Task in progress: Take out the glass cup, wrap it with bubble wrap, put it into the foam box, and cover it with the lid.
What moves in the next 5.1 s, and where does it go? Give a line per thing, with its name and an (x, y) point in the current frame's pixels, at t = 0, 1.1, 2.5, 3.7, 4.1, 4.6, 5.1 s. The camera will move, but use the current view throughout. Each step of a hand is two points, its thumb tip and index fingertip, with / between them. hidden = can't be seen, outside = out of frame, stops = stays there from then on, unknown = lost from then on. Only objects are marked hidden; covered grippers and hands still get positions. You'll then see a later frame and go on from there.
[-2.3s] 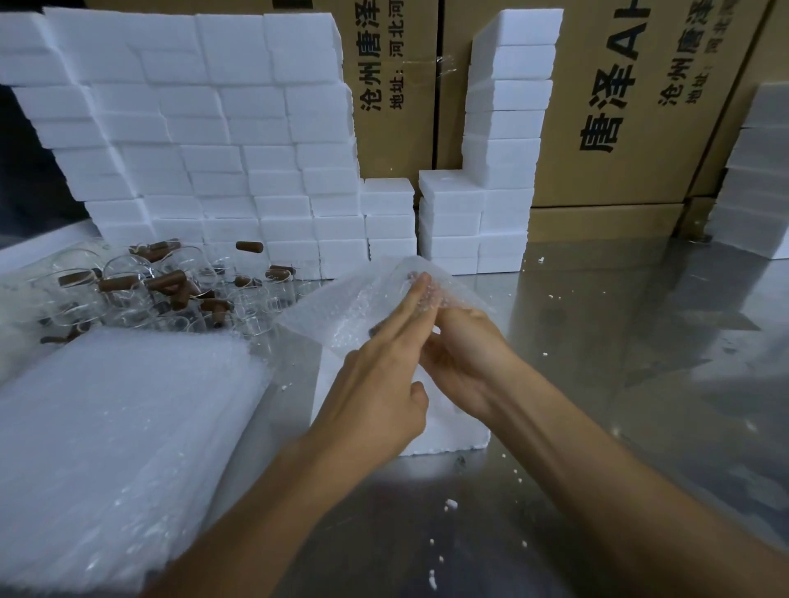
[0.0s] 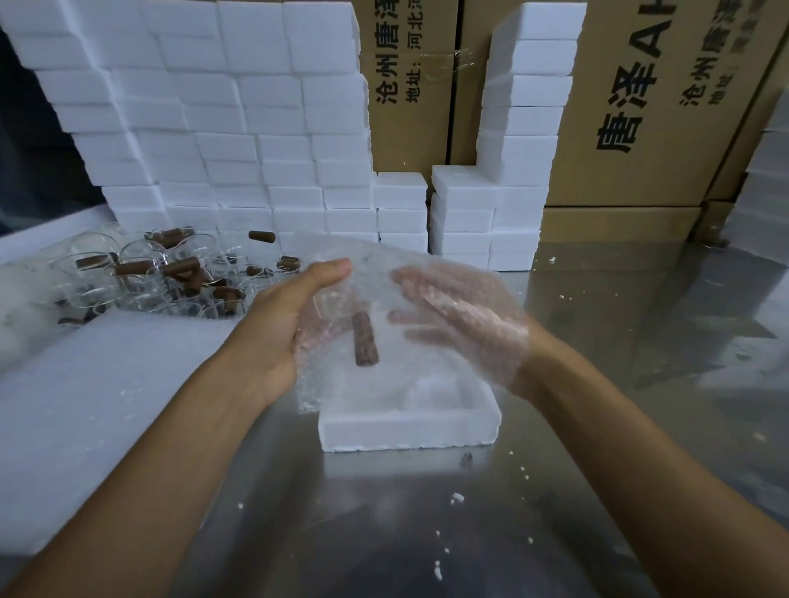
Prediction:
glass cup with wooden handle: (367, 314) (422, 307) (391, 325) (379, 310) (398, 298) (415, 317) (406, 311)
bubble wrap sheet: (394, 318) (422, 279) (391, 296) (375, 302) (392, 295) (415, 306) (406, 303)
left hand: (359, 269)/(363, 268) (420, 317)/(405, 294) (342, 261)/(371, 278) (329, 242)/(345, 245) (339, 254)/(313, 236) (446, 369)/(416, 327) (432, 342)/(392, 332)
right hand: (406, 296)/(395, 274) (459, 255)/(460, 262) (430, 273)/(436, 290) (420, 269)/(457, 324) (453, 263)/(477, 312) (461, 257)/(478, 307) (442, 246)/(453, 301)

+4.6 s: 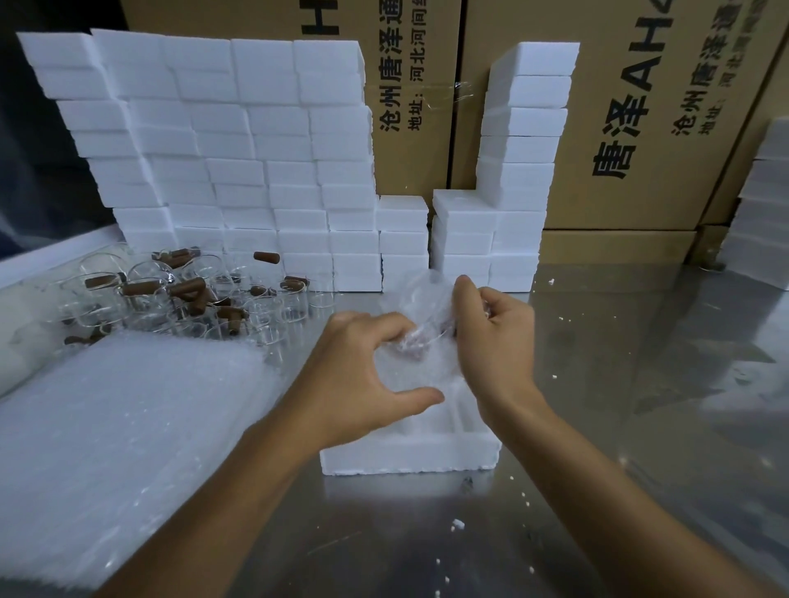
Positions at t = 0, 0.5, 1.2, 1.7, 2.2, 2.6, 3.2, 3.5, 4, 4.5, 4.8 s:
glass cup with wooden handle: (417, 342) (408, 336) (381, 338) (380, 340) (375, 347) (387, 347) (392, 357) (389, 362) (396, 353) (385, 320) (394, 324)
bubble wrap sheet: (417, 330) (406, 328) (378, 324) (379, 336) (374, 344) (387, 348) (391, 354) (389, 362) (396, 353) (385, 321) (394, 325)
left hand: (446, 394)/(417, 352) (433, 367)/(394, 357) (416, 360)/(396, 312) (409, 370)/(387, 320) (363, 287)/(398, 330) (370, 313)/(389, 284) (372, 376)/(388, 324) (377, 406)/(399, 327) (374, 380)/(400, 311) (358, 352)/(360, 297) (371, 360)/(376, 309)
right hand: (462, 283)/(478, 333) (442, 273)/(453, 327) (393, 313)/(378, 308) (355, 345)/(406, 382) (360, 363)/(380, 311) (385, 349)/(364, 339) (367, 396)/(366, 363) (370, 415)/(375, 362) (376, 400)/(382, 335) (429, 296)/(425, 296) (432, 287)/(437, 315)

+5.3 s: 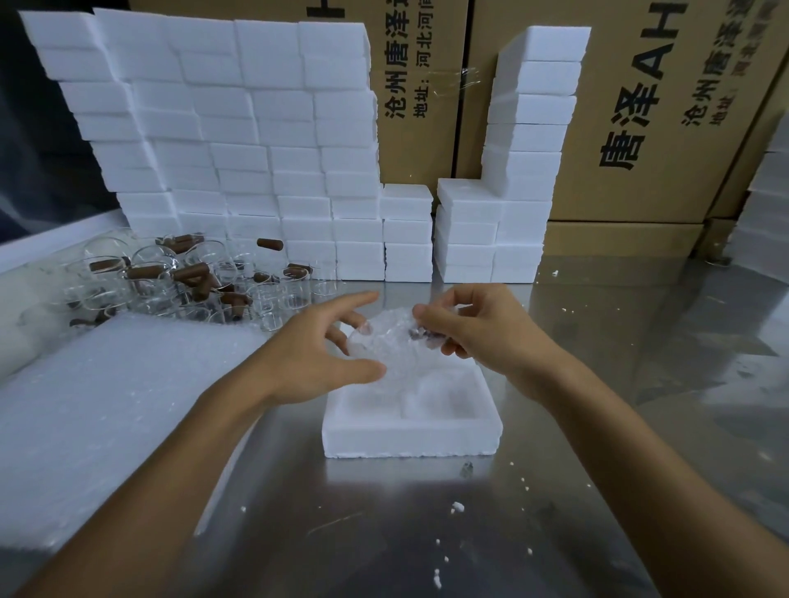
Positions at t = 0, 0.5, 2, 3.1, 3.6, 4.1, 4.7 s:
glass cup with wooden handle: (388, 345) (383, 376) (386, 374) hidden hidden hidden hidden
bubble wrap sheet: (388, 345) (383, 376) (386, 374) (388, 395) hidden hidden hidden
white foam box base: (412, 417) (412, 417) (412, 417) (412, 417) (412, 417) (412, 417) (411, 438)
white foam box lid: (425, 345) (425, 345) (425, 345) (411, 331) (409, 360) (403, 366) (410, 370)
left hand: (386, 366)/(382, 287) (373, 407)/(377, 342) (387, 393)/(379, 337) (360, 297)/(362, 311) (363, 333)/(358, 359) (345, 329)/(360, 321) (391, 421)/(356, 337)
right hand: (413, 305)/(425, 326) (411, 352)/(409, 351) (425, 376)/(424, 369) (470, 269)/(472, 316) (447, 314)/(483, 343) (460, 315)/(469, 346) (429, 426)/(454, 334)

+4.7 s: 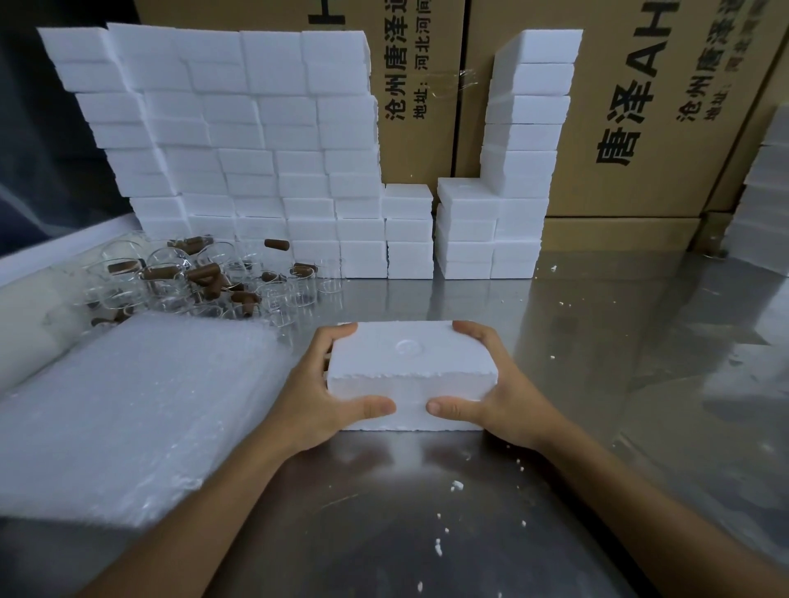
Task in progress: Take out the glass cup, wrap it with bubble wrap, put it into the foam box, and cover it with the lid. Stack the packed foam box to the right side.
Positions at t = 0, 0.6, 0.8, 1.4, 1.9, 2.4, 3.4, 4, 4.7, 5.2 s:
white foam box base: (412, 414) (413, 416) (413, 415) (407, 390) (419, 376) (430, 369) (464, 189) (454, 188) (468, 184) (468, 184)
white foam box lid: (411, 355) (412, 357) (412, 356) (419, 336) (423, 324) (428, 312) (464, 160) (465, 159) stops
left hand: (395, 406)/(361, 330) (392, 415)/(364, 327) (389, 409)/(363, 329) (392, 369)/(348, 336) (426, 317)/(363, 314) (392, 303)/(400, 332) (394, 317)/(417, 331) stops
right hand: (430, 411)/(453, 326) (438, 412)/(456, 332) (438, 412)/(454, 334) (456, 406)/(469, 334) (442, 413)/(474, 325) (454, 389)/(456, 322) (479, 206)/(477, 154) (457, 225)/(466, 173) (410, 193)/(422, 219) (411, 182)/(413, 208)

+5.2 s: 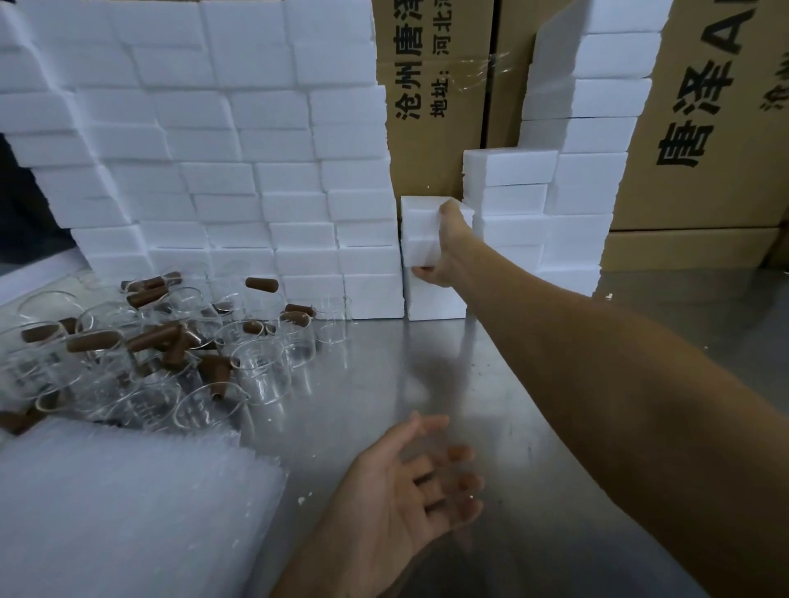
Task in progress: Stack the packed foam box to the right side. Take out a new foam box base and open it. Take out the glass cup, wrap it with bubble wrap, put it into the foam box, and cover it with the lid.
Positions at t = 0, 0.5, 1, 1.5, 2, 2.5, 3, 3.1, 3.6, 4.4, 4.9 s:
white foam box base: (423, 250) (452, 396) (467, 492) (439, 537) stops
white foam box lid: (424, 216) (457, 346) (459, 419) (452, 416) (447, 422) (419, 422) stops
glass cup with wooden handle: (329, 321) (329, 321) (329, 321) (329, 321) (329, 321) (329, 321) (329, 321) (329, 321) (356, 327) (495, 397) (497, 431)
left hand: (432, 422)/(464, 427) (362, 410)/(341, 398) (387, 434)/(366, 427) (403, 456)/(411, 441) (377, 431)/(356, 463) (386, 464)/(387, 442) (388, 461)/(385, 444) (390, 462)/(385, 443) (381, 450)/(383, 445) (383, 423)/(382, 417) (575, 528)/(560, 450)
right hand: (435, 200)/(437, 231) (529, 353)/(509, 375) (569, 392)/(562, 437) (541, 435)/(511, 390) (521, 423)/(551, 470) (490, 421)/(483, 412) (361, 359)/(373, 315) (344, 344)/(353, 291) (337, 333)/(356, 330) (507, 298)/(512, 393) (483, 349)/(519, 446)

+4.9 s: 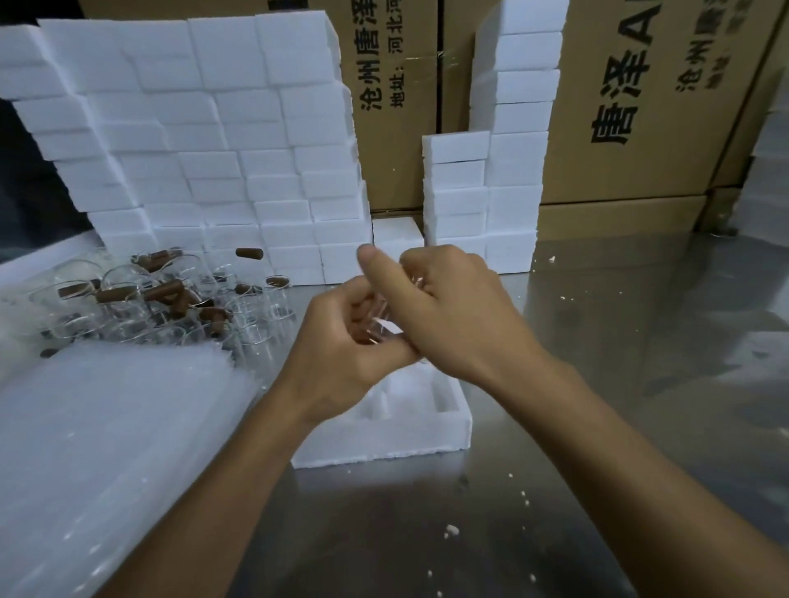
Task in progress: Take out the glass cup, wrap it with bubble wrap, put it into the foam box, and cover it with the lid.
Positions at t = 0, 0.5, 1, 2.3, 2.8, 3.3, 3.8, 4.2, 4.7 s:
glass cup with wooden handle: (392, 308) (355, 293) (395, 305) (395, 284) (399, 283) (408, 274) (354, 288) (368, 313) (405, 303)
bubble wrap sheet: (111, 450) (111, 450) (111, 450) (263, 263) (303, 325) (301, 330) (326, 318) (336, 280) (329, 274)
left hand: (421, 344)/(423, 311) (332, 278)/(385, 293) (339, 306)/(353, 307) (260, 292)/(279, 294) (294, 336)/(298, 346) (318, 350)/(295, 344) (306, 325)/(338, 324) (334, 330)/(356, 280) (370, 358)/(410, 266)
right hand: (364, 242)/(400, 312) (342, 310)/(369, 303) (399, 352)/(373, 245) (357, 349)/(383, 235) (359, 346)/(384, 219) (370, 272)/(408, 241) (365, 250)/(332, 299) (362, 292)/(361, 308) (394, 297)/(399, 272)

